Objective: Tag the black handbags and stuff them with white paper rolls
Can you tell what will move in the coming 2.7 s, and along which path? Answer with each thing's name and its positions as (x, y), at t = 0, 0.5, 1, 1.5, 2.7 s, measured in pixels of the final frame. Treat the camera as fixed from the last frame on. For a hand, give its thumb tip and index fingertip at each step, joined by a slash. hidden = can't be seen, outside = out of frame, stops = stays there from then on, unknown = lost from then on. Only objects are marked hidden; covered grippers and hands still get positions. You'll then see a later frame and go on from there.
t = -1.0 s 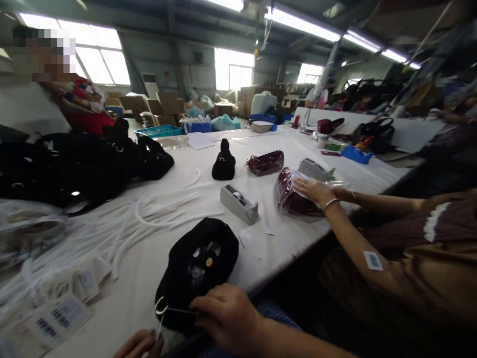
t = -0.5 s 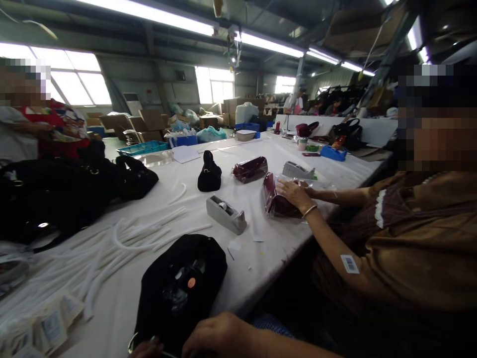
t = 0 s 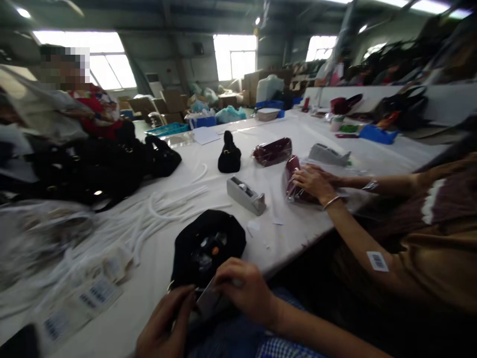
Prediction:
right hand: (212, 283)/(212, 286) (209, 282)/(211, 274) (210, 281)/(208, 277) (206, 284)/(206, 282) (202, 287)/(202, 285)

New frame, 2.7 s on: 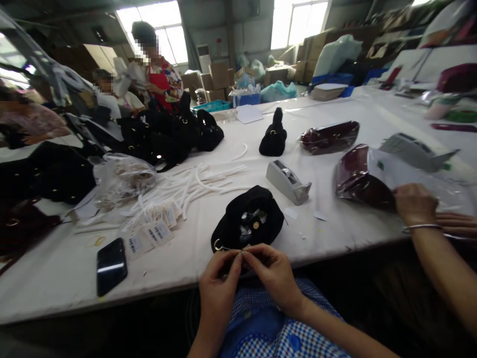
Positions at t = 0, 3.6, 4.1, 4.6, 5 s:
white hang tag with string: (244, 265) hidden hidden (250, 245) (250, 245)
white paper roll: hidden hidden hidden (204, 120) (311, 162)
left hand: (241, 257)/(242, 254) (201, 181)/(199, 181) (181, 165)/(177, 164) (192, 149)/(193, 148) (278, 181)/(285, 176)

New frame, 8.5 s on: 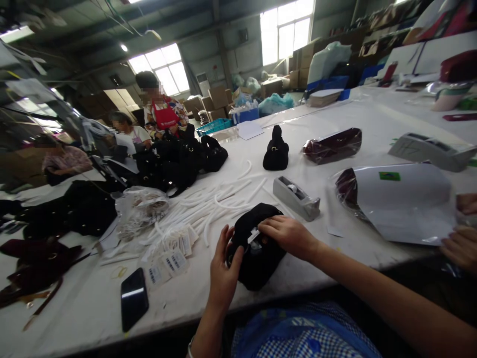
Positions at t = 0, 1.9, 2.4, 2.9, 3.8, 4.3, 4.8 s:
black handbag with gold rings: (257, 247) (268, 229) (270, 229) (259, 245) (264, 251) (260, 253) (261, 256)
right hand: (266, 232)/(257, 230) (275, 258)/(269, 247) (389, 227)/(412, 241) (276, 263)/(272, 248) (279, 252)/(275, 246) (273, 254)/(271, 245) (274, 249)/(273, 246)

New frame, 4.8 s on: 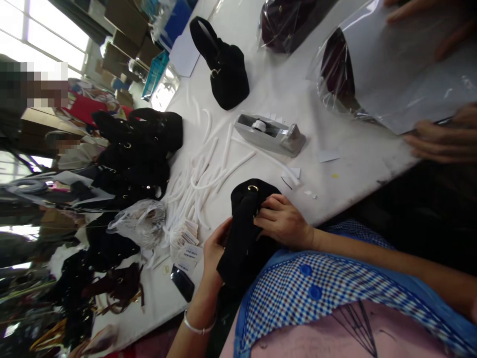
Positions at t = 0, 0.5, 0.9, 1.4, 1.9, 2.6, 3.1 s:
black handbag with gold rings: (247, 231) (252, 235) (247, 233) (252, 241) (239, 226) (233, 234) (232, 238)
white paper roll: (271, 161) (271, 161) (271, 161) (271, 161) (271, 161) (274, 142) (440, 196)
left hand: (243, 237)/(236, 219) (247, 239)/(242, 221) (232, 234)/(233, 221) (230, 216)/(232, 199) (228, 210)/(229, 196) (203, 218)/(203, 203) (228, 197)/(227, 186)
right hand: (252, 229)/(252, 222) (255, 229)/(252, 225) (252, 238)/(245, 226) (259, 216)/(257, 190) (256, 189)/(254, 173) (305, 179)/(306, 165) (272, 232)/(274, 214)

